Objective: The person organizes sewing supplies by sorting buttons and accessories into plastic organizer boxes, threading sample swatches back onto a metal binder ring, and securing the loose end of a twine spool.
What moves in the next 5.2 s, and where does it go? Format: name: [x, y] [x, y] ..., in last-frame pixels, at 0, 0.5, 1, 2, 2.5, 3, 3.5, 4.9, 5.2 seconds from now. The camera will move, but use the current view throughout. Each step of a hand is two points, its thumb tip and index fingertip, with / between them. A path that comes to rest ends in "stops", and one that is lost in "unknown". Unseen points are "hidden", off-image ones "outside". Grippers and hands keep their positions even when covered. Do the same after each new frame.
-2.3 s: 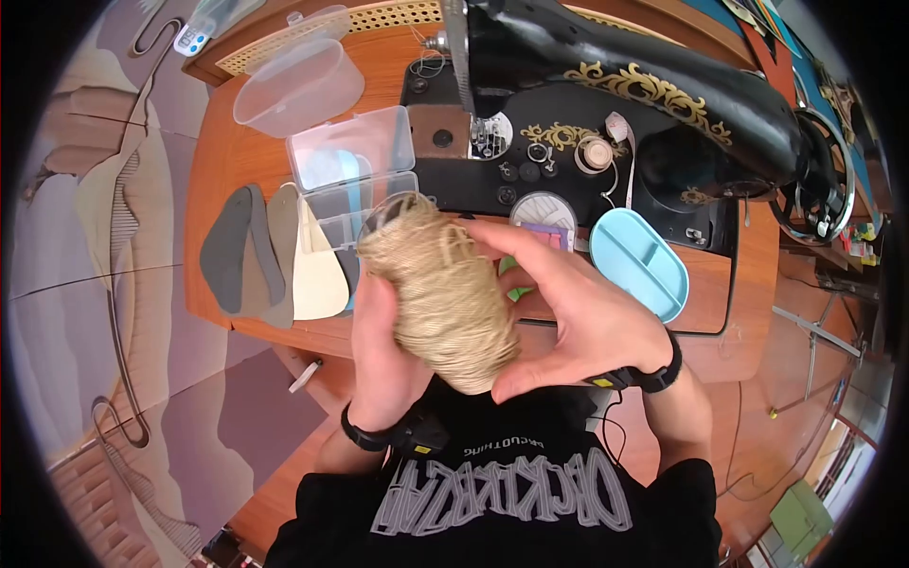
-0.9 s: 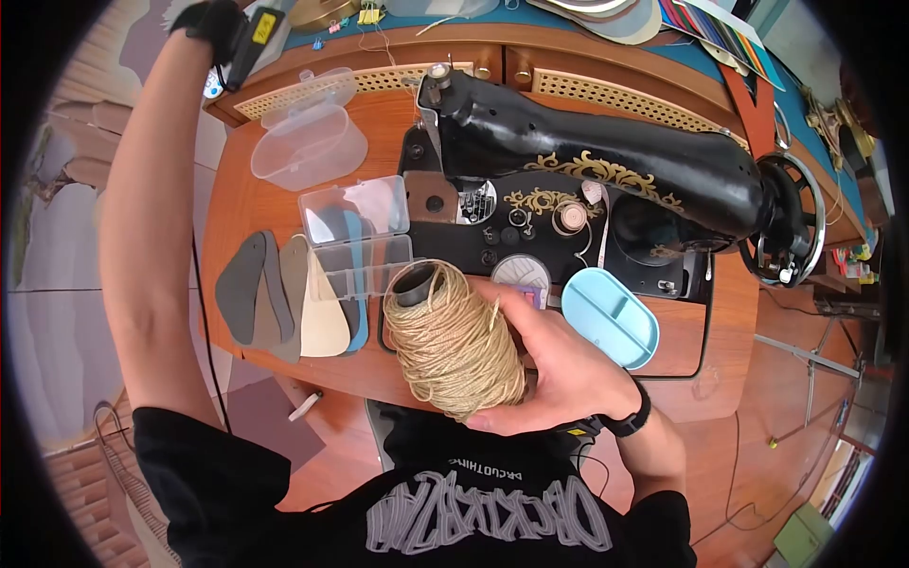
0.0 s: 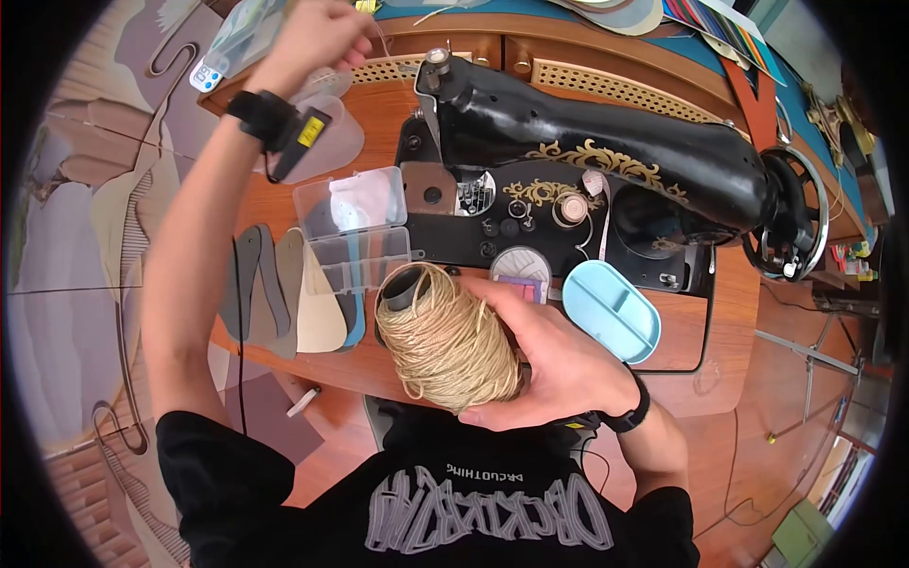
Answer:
beige twine spool: [447, 338] [452, 327] [457, 314] [468, 287] [445, 276] [410, 268] [388, 265] [423, 289] [426, 299]
left hand: [364, 23]/[364, 33] outside unknown

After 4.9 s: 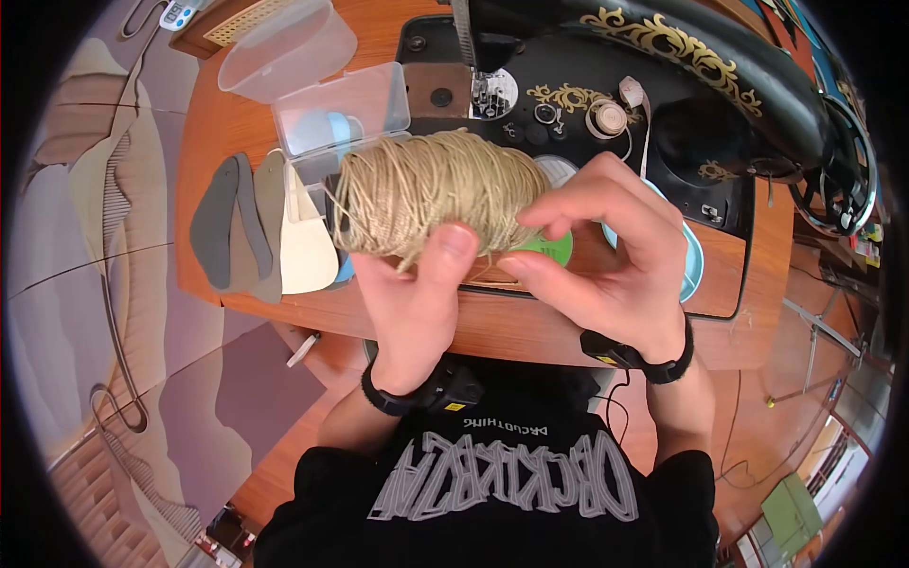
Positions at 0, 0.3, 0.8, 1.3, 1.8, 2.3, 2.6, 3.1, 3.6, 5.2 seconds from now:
beige twine spool: [438, 196] [440, 209] [418, 232] [361, 284] [344, 289] [354, 296] [341, 335] [384, 296] [422, 274] [426, 284]
left hand: [437, 228]/[403, 158] [507, 252]/[408, 158] [438, 257]/[364, 165] [255, 238]/[379, 194] [271, 227]/[380, 207] [271, 228]/[397, 203] [264, 273]/[410, 283] [285, 215]/[449, 205] [325, 247]/[452, 206] [321, 226]/[466, 214]
right hand: [515, 256]/[536, 225] [519, 244]/[537, 226] [678, 158]/[655, 156] [613, 180]/[579, 155] unknown

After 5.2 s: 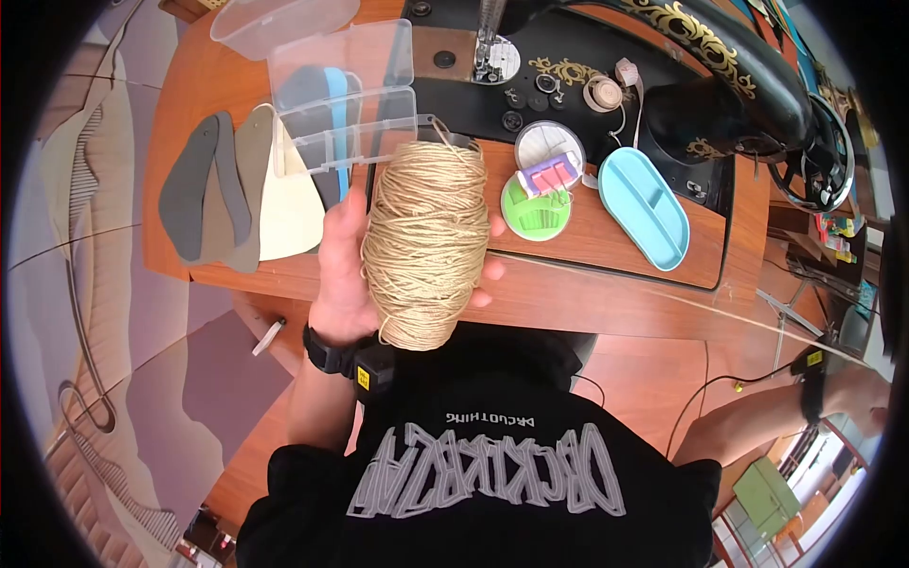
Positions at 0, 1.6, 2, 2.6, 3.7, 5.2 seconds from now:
beige twine spool: [425, 243] [200, 66] outside outside outside outside
clear compartment organizer box: [345, 95] [345, 95] [345, 95] [345, 95] [345, 95] [363, 125]
left hand: [318, 174]/[469, 172] [106, 65]/outside unknown

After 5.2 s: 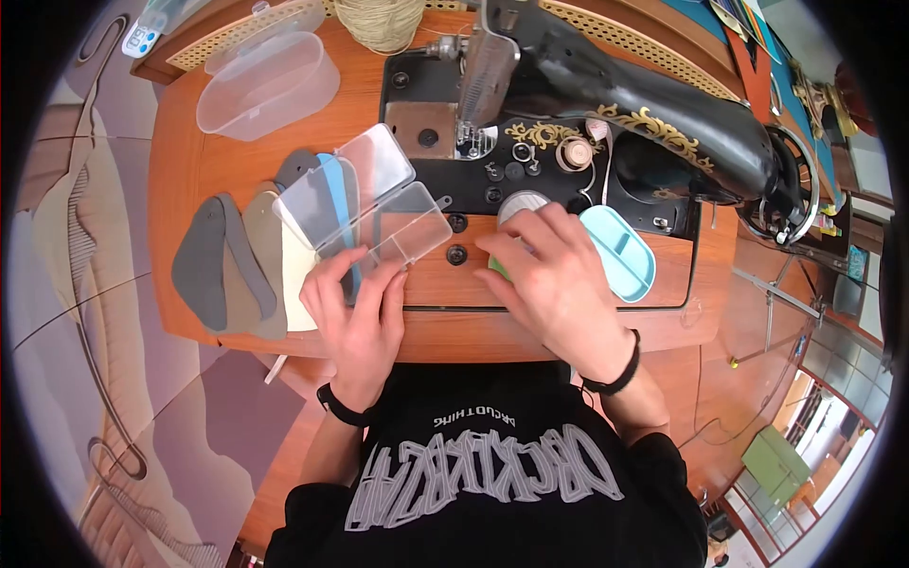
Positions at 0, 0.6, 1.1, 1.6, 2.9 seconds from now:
clear compartment organizer box: [364, 210] [374, 231] [389, 258] stops
round black button: [456, 254] [454, 256] [435, 258] stops
round black button: [457, 223] [457, 223] [460, 225] [462, 227] [419, 265]
left hand: [392, 274]/[390, 265] [398, 296]/[395, 288] [404, 324]/[399, 317] [407, 319]/[394, 311] [412, 323]/[401, 309]
right hand: [496, 276]/[492, 247] [470, 261]/[465, 251] [476, 241]/[476, 231] [470, 234]/[468, 214] [532, 209]/[540, 200]

